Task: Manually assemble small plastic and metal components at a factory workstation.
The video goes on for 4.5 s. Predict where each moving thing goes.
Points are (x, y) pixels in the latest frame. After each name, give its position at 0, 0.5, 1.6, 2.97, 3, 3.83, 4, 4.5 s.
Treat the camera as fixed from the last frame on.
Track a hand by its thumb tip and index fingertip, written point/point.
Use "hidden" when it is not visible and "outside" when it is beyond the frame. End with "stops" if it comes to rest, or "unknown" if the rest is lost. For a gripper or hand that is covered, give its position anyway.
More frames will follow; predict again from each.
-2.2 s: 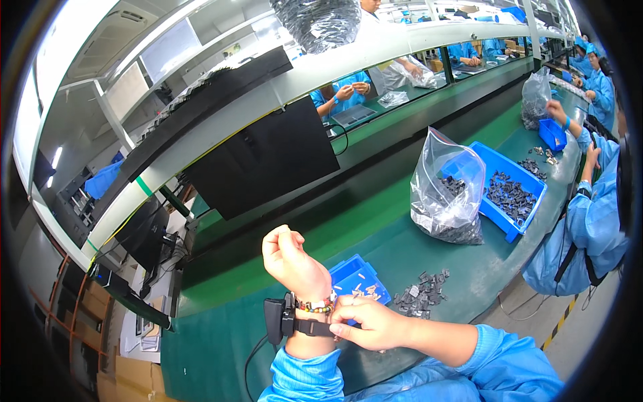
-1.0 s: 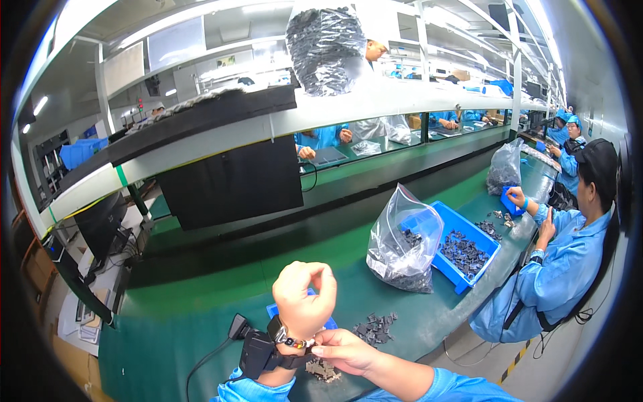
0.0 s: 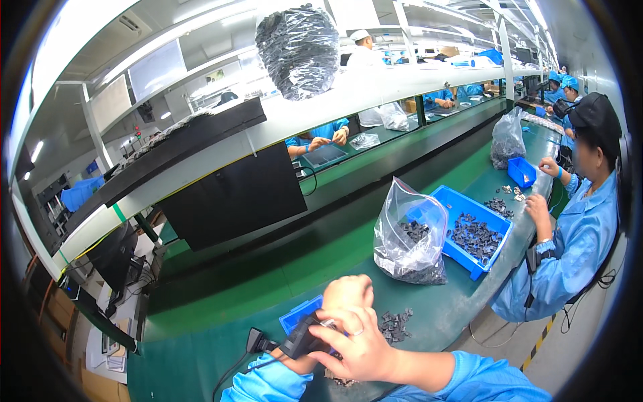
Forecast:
left hand: (369, 288)/(366, 285) (380, 335)/(379, 326) (391, 349)/(390, 342) (270, 278)/(268, 277) (272, 279)/(271, 278) (312, 258)/(312, 253) (321, 259)/(322, 256) (362, 272)/(362, 268)
right hand: (315, 351)/(313, 327) (311, 373)/(297, 353) (300, 386)/(292, 367) (309, 366)/(311, 357) (309, 366)/(314, 358) (333, 340)/(331, 333) (332, 347)/(327, 338) (341, 338)/(339, 337)

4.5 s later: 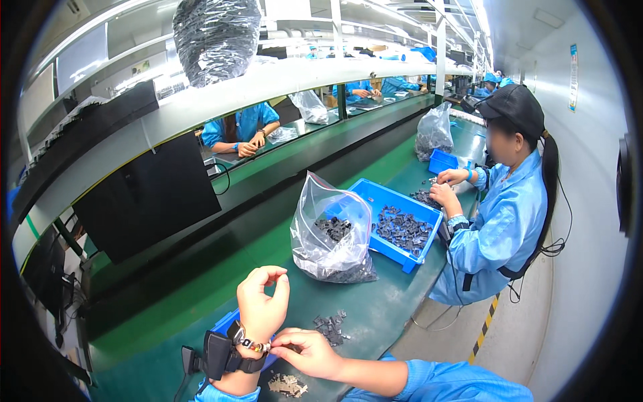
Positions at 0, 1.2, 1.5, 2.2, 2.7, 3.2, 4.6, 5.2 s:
left hand: (283, 278)/(282, 274) (256, 283)/(256, 280) (256, 278)/(257, 275) (266, 278)/(264, 275) (264, 281)/(264, 277) (263, 275)/(262, 273) (266, 273)/(262, 266) (257, 270)/(254, 268)
right hand: (276, 350)/(273, 349) (261, 368)/(272, 379) (264, 370)/(265, 379) (262, 368)/(265, 371) (259, 367)/(268, 374) (257, 368)/(261, 370) (268, 367)/(256, 357) (263, 364)/(259, 350)

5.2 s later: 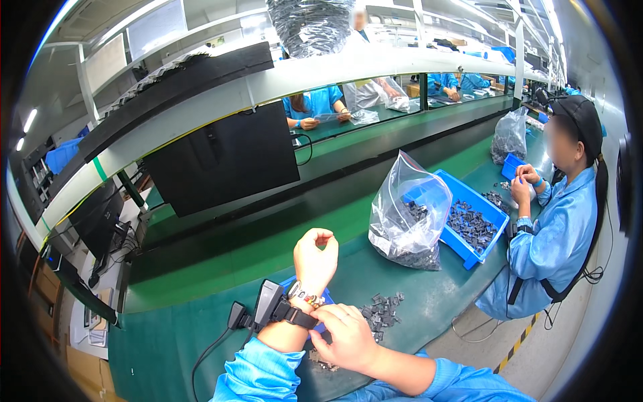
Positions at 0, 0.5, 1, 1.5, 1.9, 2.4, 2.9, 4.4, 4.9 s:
left hand: (331, 238)/(329, 236) (330, 240)/(329, 238) (367, 289)/(365, 283) (380, 332)/(387, 315) (371, 327)/(378, 310) (375, 320)/(385, 308) (373, 336)/(380, 321) (233, 341)/(229, 332) (235, 341)/(232, 332)
right hand: (315, 330)/(316, 315) (320, 323)/(321, 317) (312, 345)/(306, 313) (316, 363)/(296, 335) (310, 364)/(293, 346) (310, 354)/(293, 335) (300, 387)/(272, 357) unknown

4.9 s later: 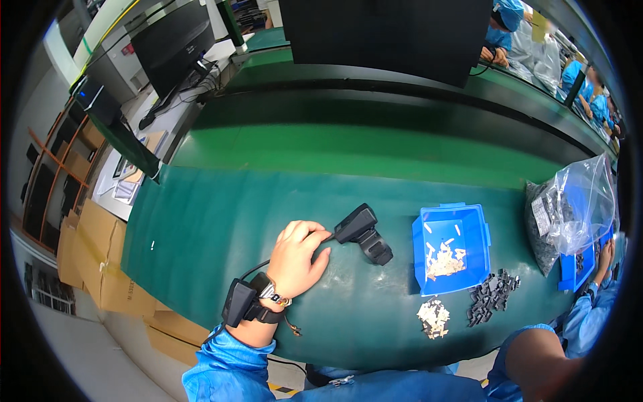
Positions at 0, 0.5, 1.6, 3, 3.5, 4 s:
black wrist camera with strap and cable: (360, 228) (300, 170) hidden hidden hidden hidden
left hand: (324, 250)/(326, 236) (246, 197)/(253, 182) (225, 339)/(213, 325) unknown

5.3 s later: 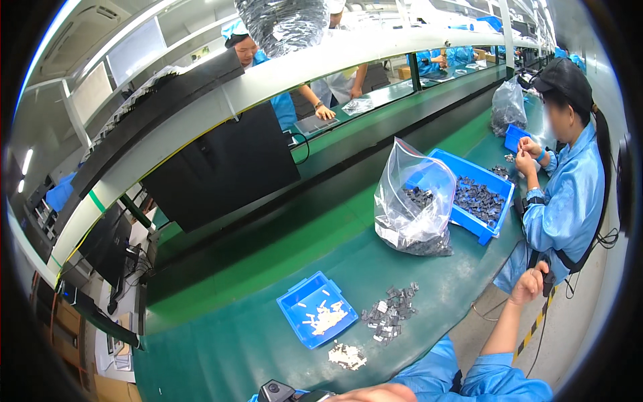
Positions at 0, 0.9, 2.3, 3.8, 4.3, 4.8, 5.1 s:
black wrist camera with strap and cable: (544, 273) (422, 321) (372, 282) (403, 274) (427, 265) (435, 251) (405, 270)
left hand: outside outside/(333, 400) (375, 293)/(371, 276) (407, 312)/(398, 312) (397, 332)/(396, 349) (382, 322)/(387, 336) (388, 310)/(385, 312)
right hand: (547, 274)/(547, 273) (408, 306)/(403, 333) (389, 309)/(382, 301) (441, 298)/(407, 268) (414, 348)/(419, 258) (416, 296)/(401, 263) (389, 317)/(371, 283)

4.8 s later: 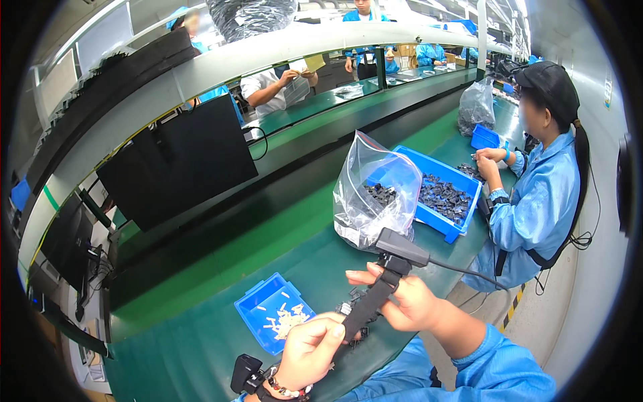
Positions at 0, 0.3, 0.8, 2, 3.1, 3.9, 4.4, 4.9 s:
black wrist camera with strap and cable: (400, 252) (369, 273) (367, 274) (379, 269) (366, 278) (374, 271) (381, 267) (396, 278)
left hand: (346, 328)/(353, 342) (352, 316)/(349, 318) (335, 306)/(336, 310) (338, 318)/(337, 321) (338, 317)/(339, 317) (351, 322)/(349, 323) (361, 326)/(364, 323) (355, 327)/(361, 327)
right hand: (381, 299)/(363, 266) (354, 323)/(332, 288) (340, 329)/(323, 298) (339, 324)/(322, 311) (340, 329)/(317, 314) (361, 303)/(343, 290) (366, 306)/(346, 282) (350, 313)/(359, 255)

